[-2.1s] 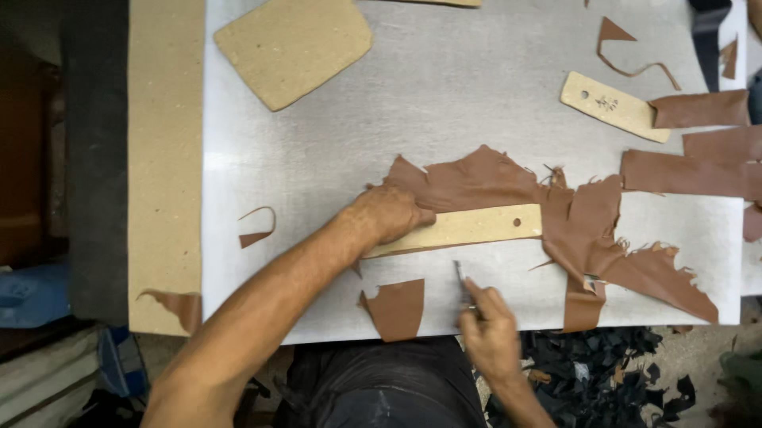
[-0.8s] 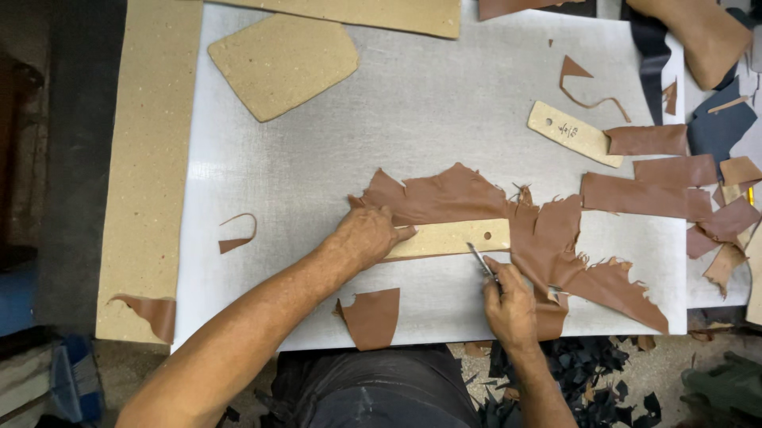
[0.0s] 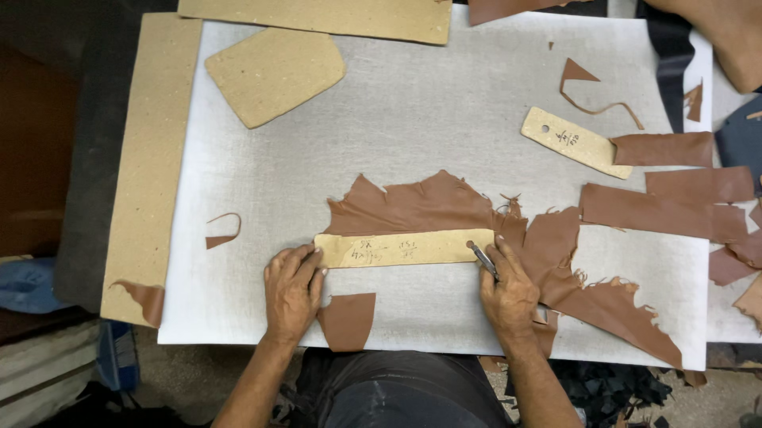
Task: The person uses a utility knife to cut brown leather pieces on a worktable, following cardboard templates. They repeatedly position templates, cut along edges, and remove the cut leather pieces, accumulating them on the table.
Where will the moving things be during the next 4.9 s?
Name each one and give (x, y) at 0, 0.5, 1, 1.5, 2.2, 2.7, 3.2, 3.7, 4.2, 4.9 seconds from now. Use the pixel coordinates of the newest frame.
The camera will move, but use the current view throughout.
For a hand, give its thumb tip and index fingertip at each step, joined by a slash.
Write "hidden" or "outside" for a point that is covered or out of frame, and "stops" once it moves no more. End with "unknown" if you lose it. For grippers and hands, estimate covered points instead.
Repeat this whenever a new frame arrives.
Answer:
metal utility knife: (482, 258) (485, 259) (505, 260) (507, 263) (511, 267) (502, 262) (502, 281) (508, 268) (684, 289) (673, 303)
long narrow cardboard template: (405, 248) (407, 248) (407, 250) (413, 250) (413, 250) (276, 175) (288, 176) stops
long brown leather strip: hidden hidden hidden hidden hidden (395, 246) (367, 255) (392, 273) (560, 275) (649, 236)
long brown leather strip: (646, 212) (646, 212) (646, 212) (646, 212) (646, 212) (646, 212) (646, 212) (646, 212) (646, 212) (663, 233)
left hand: (323, 270)/(317, 250) (324, 266)/(321, 249) (325, 264)/(329, 247) (362, 255)/(398, 250) (336, 253)/(387, 246) (222, 222)/(218, 225) (446, 252)/(439, 233) (461, 287)/(454, 272) (493, 263)/(491, 258) (591, 209)/(581, 201)
right hand: (485, 264)/(490, 247) (486, 260)/(492, 245) (499, 272)/(509, 249) (377, 287)/(354, 266) (539, 292)/(525, 263) (525, 284)/(514, 259) (508, 287)/(512, 280) (497, 274)/(497, 258) (663, 286)/(674, 281) (663, 287)/(684, 278)

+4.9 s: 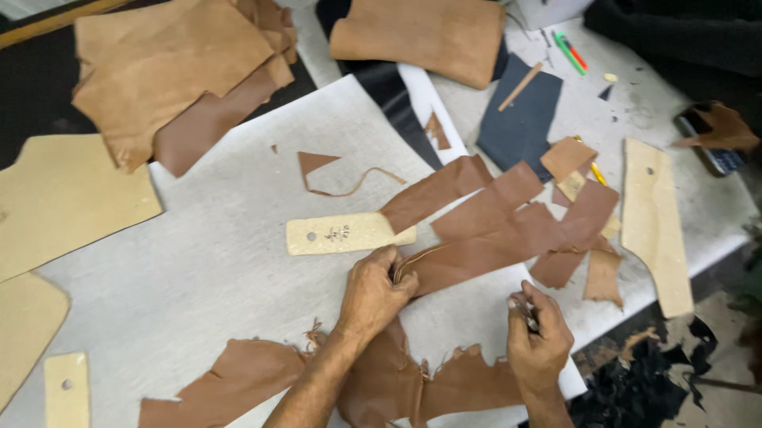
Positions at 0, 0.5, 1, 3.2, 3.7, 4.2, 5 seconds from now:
metal utility knife: (525, 313) (447, 303) (460, 307) (278, 389) (373, 205) (312, 286) (252, 331)
short cardboard template with hole: (348, 233) (348, 233) (348, 233) (348, 233) (335, 205) (253, 302) (202, 377)
long brown leather strip: (476, 256) (338, 127) hidden (23, 186) stops
long brown leather strip: (470, 266) (345, 161) hidden hidden hidden hidden hidden
left hand: (406, 268)/(393, 264) (345, 82)/(358, 65) unknown
right hand: (512, 300)/(523, 282) (450, 289)/(448, 280) (460, 291)/(460, 287) (303, 389)/(286, 383) (379, 220)/(370, 179) (326, 283)/(312, 276) (278, 340)/(256, 323)

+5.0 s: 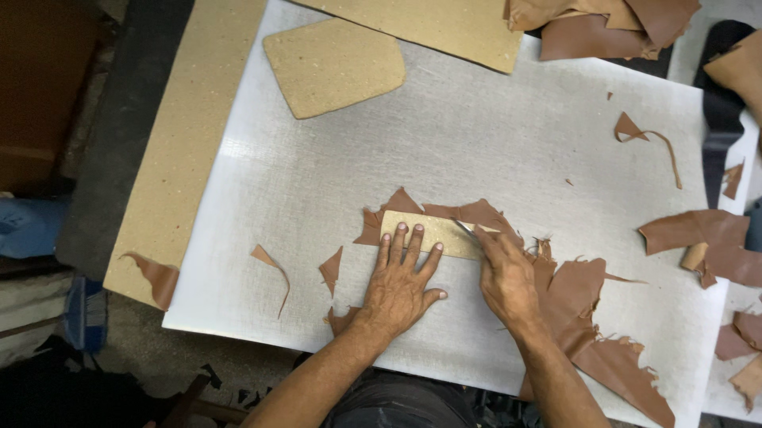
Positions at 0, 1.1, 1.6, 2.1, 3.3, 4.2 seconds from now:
metal utility knife: (468, 232) (496, 260) (492, 314) (393, 259) (465, 378) (635, 382)
short cardboard template with hole: (436, 235) (443, 240) (443, 240) (443, 240) (438, 247) (706, 196)
large ragged brown leather piece: (560, 303) (560, 303) (560, 303) (560, 303) (560, 303) (545, 310)
short brown leather strip: hidden hidden hidden hidden (444, 258) (689, 228)
left hand: (449, 295)/(440, 247) (458, 288)/(476, 247) (440, 251)/(455, 235) (437, 239)/(455, 242) (410, 268)/(413, 243) (519, 274)/(502, 266)
right hand: (487, 255)/(478, 228) (496, 273)/(501, 252) (481, 332)/(490, 305) (391, 266)/(394, 248) (480, 382)/(486, 357) (620, 376)/(626, 379)

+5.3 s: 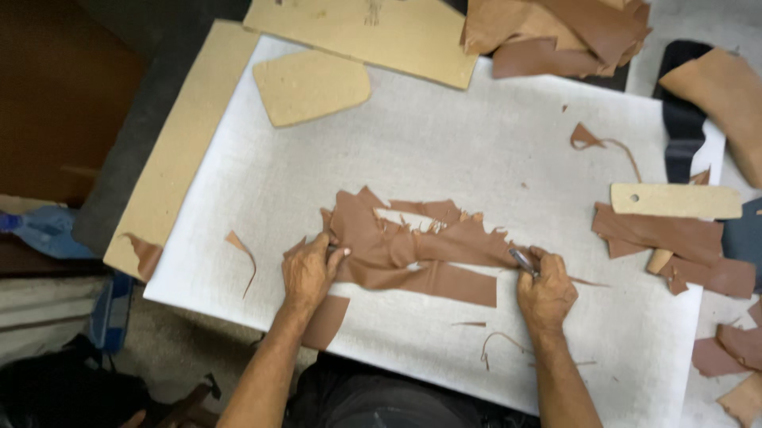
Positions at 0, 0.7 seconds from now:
metal utility knife: (523, 262) (491, 257)
large ragged brown leather piece: (387, 247) (360, 288)
left hand: (344, 247)/(331, 245) (314, 304)/(297, 283)
right hand: (530, 266)/(533, 251) (483, 257)/(492, 248)

